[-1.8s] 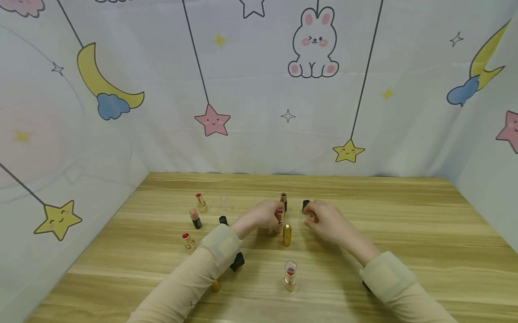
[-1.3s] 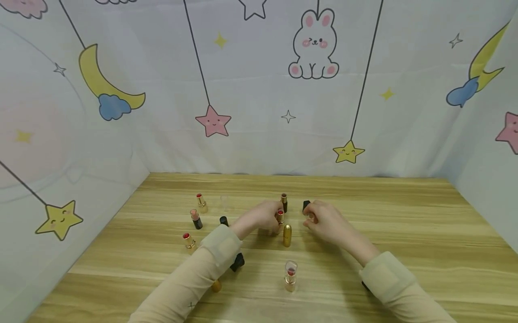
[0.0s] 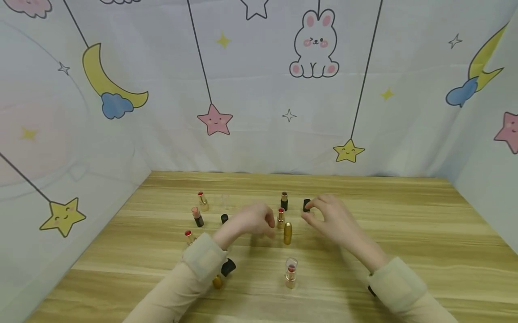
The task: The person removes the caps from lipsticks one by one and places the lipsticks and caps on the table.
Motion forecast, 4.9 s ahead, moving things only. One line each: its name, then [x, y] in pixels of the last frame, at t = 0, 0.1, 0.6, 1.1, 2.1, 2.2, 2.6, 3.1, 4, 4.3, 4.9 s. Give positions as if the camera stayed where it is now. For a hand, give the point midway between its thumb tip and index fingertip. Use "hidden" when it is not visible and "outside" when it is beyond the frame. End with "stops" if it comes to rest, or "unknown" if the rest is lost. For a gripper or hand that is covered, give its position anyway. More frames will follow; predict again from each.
left hand: [269, 231] [271, 233] [280, 238] [283, 239] [283, 238] stops
right hand: [298, 211] [297, 212] [285, 219] [280, 223] [279, 226] [279, 226] [283, 224] [287, 226] [293, 228] stops

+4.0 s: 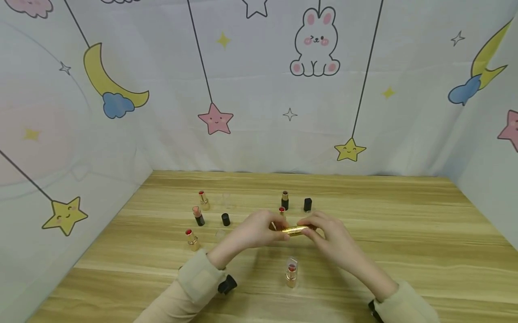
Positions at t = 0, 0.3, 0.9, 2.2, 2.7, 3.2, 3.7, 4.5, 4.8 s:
gold lipstick cap: [297, 230] [297, 229] [298, 230] [313, 227] [315, 231] [314, 235] [312, 240] stops
left hand: [284, 234] [284, 234] [284, 234] [274, 234] [272, 236] [275, 237] stops
right hand: [294, 227] [294, 227] [293, 227] [305, 225] [308, 229] [306, 232] [304, 238] stops

